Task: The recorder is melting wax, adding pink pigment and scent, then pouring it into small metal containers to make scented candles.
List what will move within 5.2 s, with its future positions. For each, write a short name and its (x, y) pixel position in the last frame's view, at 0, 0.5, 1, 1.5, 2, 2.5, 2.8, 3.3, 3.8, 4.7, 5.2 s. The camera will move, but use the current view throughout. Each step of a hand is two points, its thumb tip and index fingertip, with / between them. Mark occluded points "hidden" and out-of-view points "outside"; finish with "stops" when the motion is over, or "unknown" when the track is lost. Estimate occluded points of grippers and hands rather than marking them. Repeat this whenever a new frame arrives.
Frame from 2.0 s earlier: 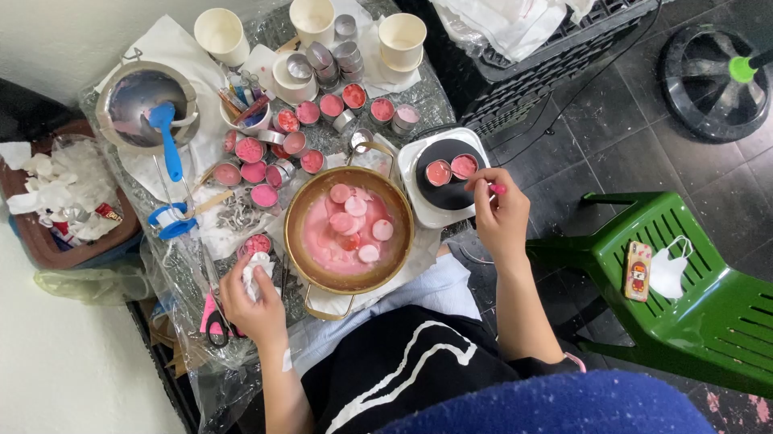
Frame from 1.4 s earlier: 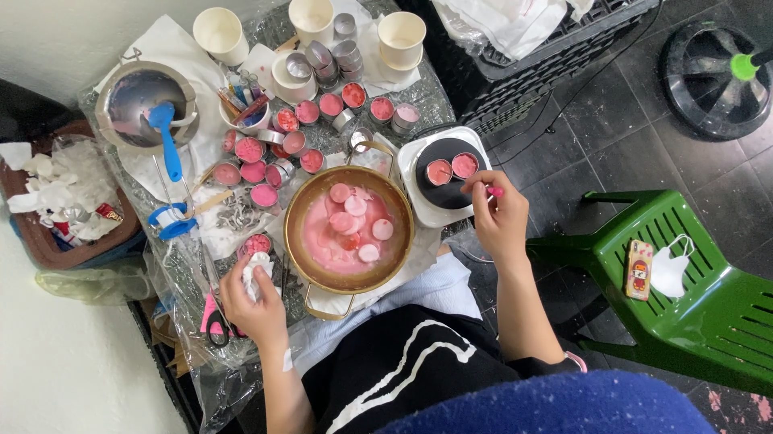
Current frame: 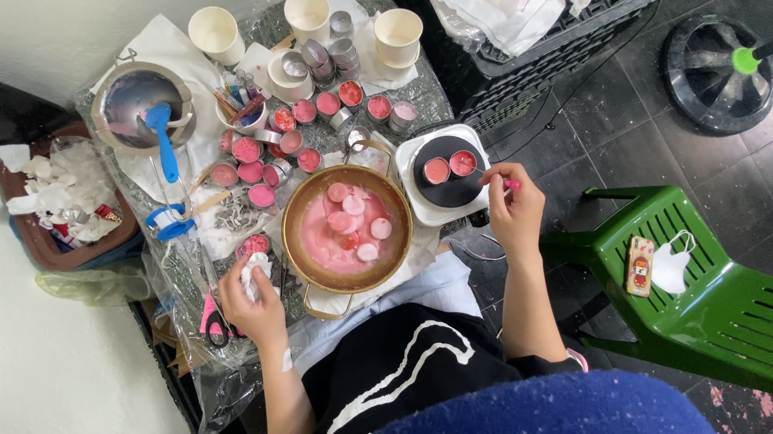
pink-handled stirring pick: (504, 182) (506, 184) (506, 184) (503, 182) (505, 188) (510, 183) (507, 186) (486, 187) stops
right hand: (496, 173)/(488, 174) (498, 174)/(490, 176) (497, 176)/(490, 178) (496, 174)/(488, 175) (498, 178)/(490, 180) (502, 174)/(495, 175) (498, 177)/(491, 179) (477, 179)/(468, 179) stops

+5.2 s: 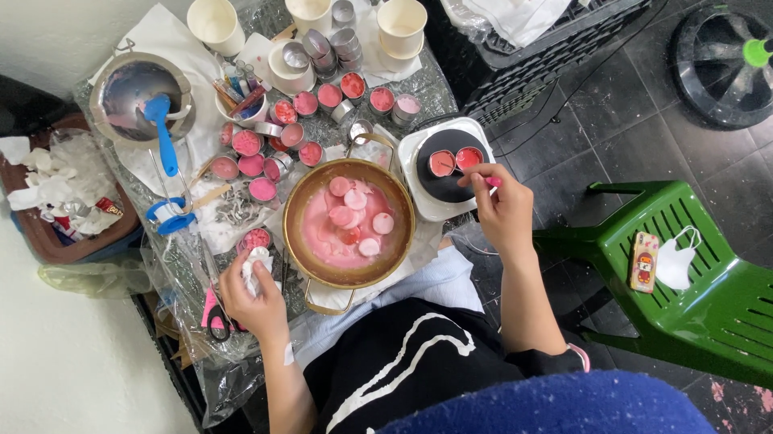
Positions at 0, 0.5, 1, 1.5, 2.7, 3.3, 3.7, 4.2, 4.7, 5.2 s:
pink-handled stirring pick: (486, 180) (485, 169) (485, 172) (494, 178) (492, 188) (491, 188) (503, 186) (510, 179) (514, 177) (517, 173)
right hand: (475, 174)/(470, 172) (471, 164)/(472, 159) (475, 167)/(473, 162) (482, 172)/(478, 161) (480, 186)/(476, 176) (479, 186)/(475, 177) (493, 181)/(487, 171) (500, 173)/(496, 166) (504, 170)/(501, 164) (505, 167)/(501, 161)

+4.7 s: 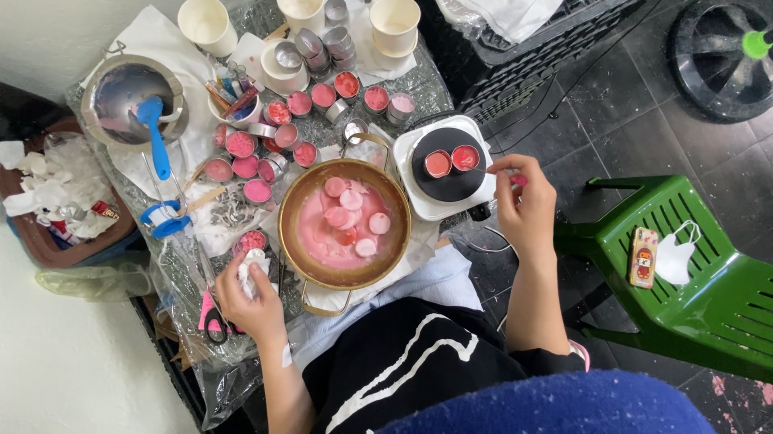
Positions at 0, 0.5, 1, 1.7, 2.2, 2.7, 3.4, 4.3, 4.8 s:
pink-handled stirring pick: (511, 177) (514, 174) (514, 173) (488, 176) (488, 183) (484, 179) (488, 178) (486, 180) (482, 177)
right hand: (501, 171)/(498, 165) (501, 167)/(498, 162) (503, 166)/(500, 160) (478, 172)/(475, 163) (477, 177)/(474, 170) (471, 173)/(470, 165) stops

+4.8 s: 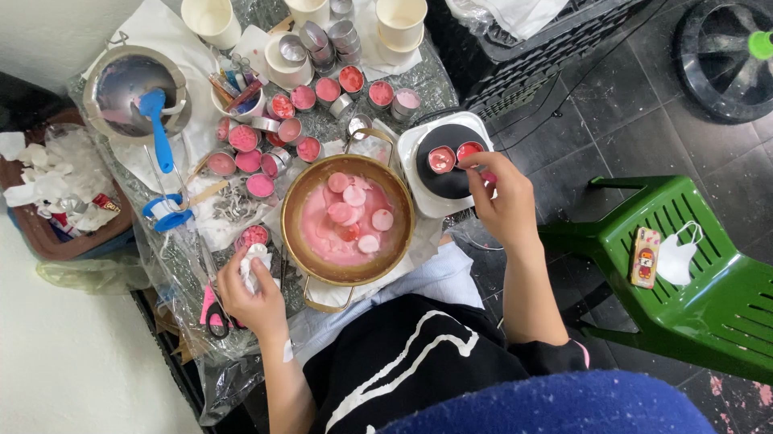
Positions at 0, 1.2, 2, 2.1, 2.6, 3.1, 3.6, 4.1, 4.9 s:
pink-handled stirring pick: (483, 175) (512, 169) (465, 216) (439, 225) (452, 232) (455, 235) (451, 245) (477, 229) (271, 277)
crumpled white tissue: (254, 266) (252, 266) (253, 270) (265, 266) (284, 268) (285, 268) (285, 268) (270, 271) (254, 282)
left hand: (253, 259)/(244, 251) (252, 259)/(243, 251) (253, 266)/(249, 255) (265, 266)/(262, 251) (302, 254)/(286, 252) (302, 254)/(286, 252) (302, 254)/(285, 251) (270, 263)/(267, 257) (280, 278)/(269, 273)
right hand: (471, 169)/(469, 161) (500, 160)/(499, 154) (451, 208)/(447, 201) (430, 222)/(426, 212) (444, 228)/(442, 224) (445, 235)/(438, 224) (441, 244)/(445, 239) (470, 223)/(464, 216) (286, 285)/(261, 256)

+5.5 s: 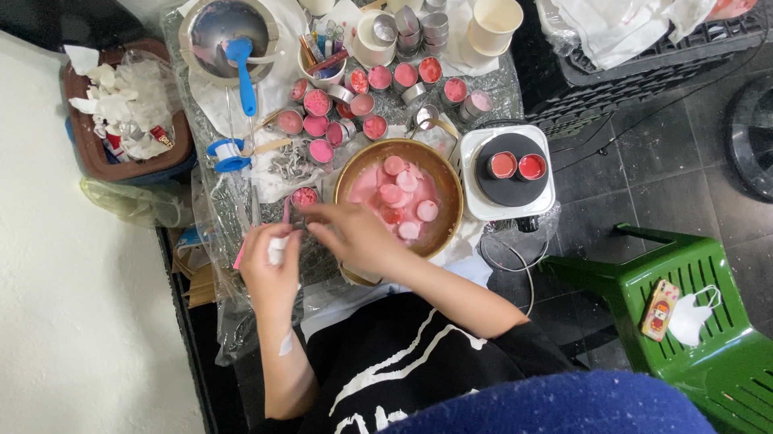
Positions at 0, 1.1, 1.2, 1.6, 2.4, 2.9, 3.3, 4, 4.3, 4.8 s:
crumpled white tissue: (278, 250) (299, 247) (297, 248) (298, 248) (297, 248) (292, 250) stops
metal tweezers: (308, 223) (506, 184) (503, 183) (503, 182) (509, 181) hidden hidden (524, 180) (515, 179) (514, 180)
left hand: (297, 234)/(289, 229) (317, 230)/(308, 222) (316, 231)/(306, 222) (316, 231)/(306, 222) (317, 231)/(305, 222) (311, 233)/(300, 224) stops
right hand: (315, 230)/(307, 209) (516, 189)/(518, 180) (511, 187)/(514, 178) (510, 185)/(512, 179) (510, 185)/(512, 176) (519, 189)/(510, 176) (518, 191)/(507, 174) (526, 187)/(531, 175) (534, 175)/(532, 167) (534, 181)/(520, 167)

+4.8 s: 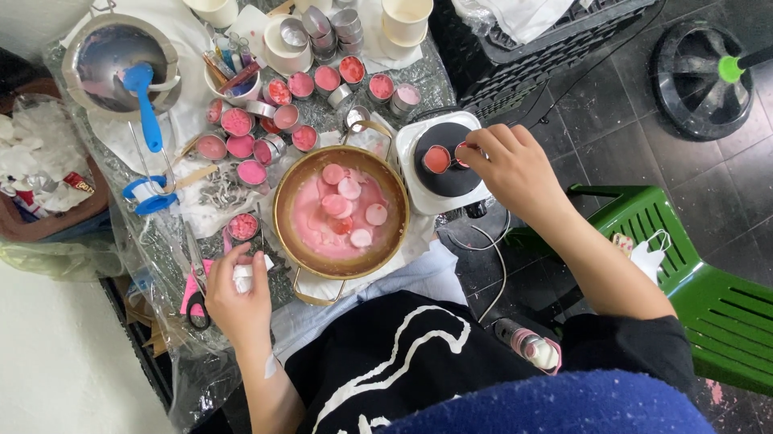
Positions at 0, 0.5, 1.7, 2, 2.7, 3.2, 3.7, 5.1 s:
crumpled white tissue: (244, 277) (244, 277) (245, 277) (249, 277) (270, 273) (271, 272) (270, 271) (276, 265)
metal tweezers: (459, 166) hidden hidden hidden (356, 229) (354, 213) (352, 205) (360, 198)
small metal tin of coral-pink wax: (436, 159) (436, 155) (437, 151) (418, 165) (337, 227) (335, 210) (331, 201) (336, 195)
left hand: (259, 253)/(247, 247) (260, 254)/(247, 248) (260, 254)/(247, 247) (264, 254)/(253, 248) (291, 252)/(278, 248) (292, 251)/(279, 250) (290, 250)/(279, 249) (296, 246)/(284, 246)
right hand: (478, 164)/(462, 153) (471, 172)/(452, 154) (471, 173)/(455, 156) (458, 186)/(439, 170) (364, 229)/(365, 229) (363, 211)/(365, 218) (363, 203)/(362, 213) (371, 196)/(367, 207)

